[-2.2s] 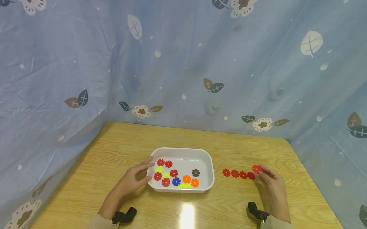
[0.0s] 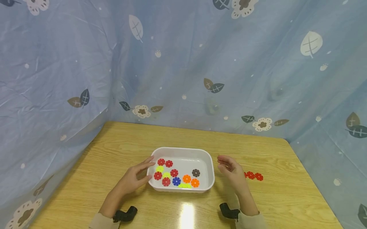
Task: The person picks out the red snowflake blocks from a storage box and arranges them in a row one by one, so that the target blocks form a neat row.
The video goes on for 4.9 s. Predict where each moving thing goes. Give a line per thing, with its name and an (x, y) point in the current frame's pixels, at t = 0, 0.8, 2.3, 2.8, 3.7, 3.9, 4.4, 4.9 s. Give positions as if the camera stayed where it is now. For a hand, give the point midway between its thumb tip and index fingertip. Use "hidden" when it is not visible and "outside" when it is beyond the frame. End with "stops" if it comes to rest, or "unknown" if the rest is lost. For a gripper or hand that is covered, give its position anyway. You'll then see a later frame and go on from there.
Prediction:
red snowflake block: (174, 173) (174, 173) (175, 167) (186, 166) (228, 173) (227, 177) (226, 182) (227, 182)
right hand: (219, 162) (175, 162) (173, 169) (184, 165) (228, 173) (229, 176) (227, 181) (228, 175)

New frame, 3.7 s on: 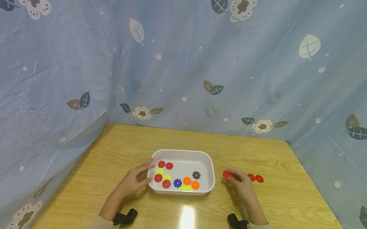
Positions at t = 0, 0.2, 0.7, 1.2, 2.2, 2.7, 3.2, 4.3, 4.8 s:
red snowflake block: (228, 175) (227, 179) (226, 183) stops
red snowflake block: (166, 184) (166, 184) (166, 184) (166, 184) (166, 184) (166, 184) (166, 184) (167, 181) (186, 169)
right hand: (228, 175) (229, 178) (227, 182) (228, 177) (177, 172) (165, 179) (165, 185) (167, 182) (186, 170)

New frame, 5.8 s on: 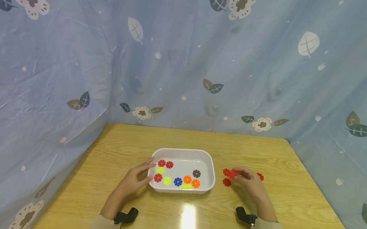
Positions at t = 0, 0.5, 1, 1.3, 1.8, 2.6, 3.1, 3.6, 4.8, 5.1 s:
red snowflake block: (232, 174) (236, 182) stops
red snowflake block: (158, 178) (158, 178) (158, 178) (158, 178) (158, 178) (158, 178) (158, 178) (158, 177) (161, 172) (165, 170)
right hand: (234, 174) (238, 180) (238, 181) (239, 174) (219, 168) (171, 166) (159, 173) (158, 177) (159, 175) (163, 171)

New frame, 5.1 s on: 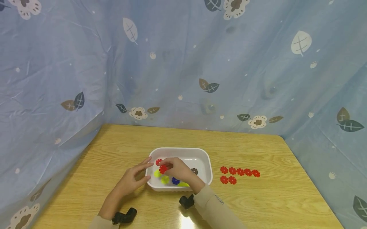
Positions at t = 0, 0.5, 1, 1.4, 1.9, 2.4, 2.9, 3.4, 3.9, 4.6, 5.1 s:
red snowflake block: (163, 169) (187, 165) (215, 166) (234, 171) (242, 177) (242, 180) stops
right hand: (161, 171) (186, 166) (215, 167) (234, 171) (243, 177) (244, 181) (241, 174) (217, 168) (180, 161) (167, 160) (167, 163)

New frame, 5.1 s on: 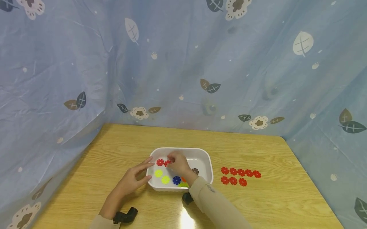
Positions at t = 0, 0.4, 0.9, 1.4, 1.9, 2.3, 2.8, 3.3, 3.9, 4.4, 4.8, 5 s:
red snowflake block: (167, 163) (168, 163) (169, 163) (168, 162) (184, 159) (209, 163) (239, 169) (252, 177) (251, 182) stops
right hand: (168, 163) (167, 166) (168, 167) (168, 164) (185, 160) (211, 163) (241, 168) (254, 177) (256, 182) (254, 173) (237, 168) (222, 166)

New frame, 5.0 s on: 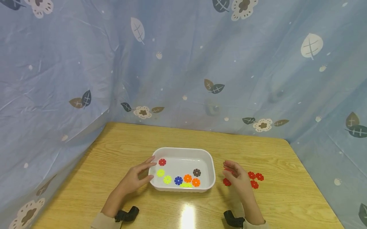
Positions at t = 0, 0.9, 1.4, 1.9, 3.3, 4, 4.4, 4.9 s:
red snowflake block: (162, 162) (162, 162) (162, 162) (162, 162) (171, 159) (211, 162) (241, 167) (260, 179)
right hand: (225, 167) (170, 158) (163, 158) (162, 161) (171, 160) (213, 162) (243, 166) (262, 180)

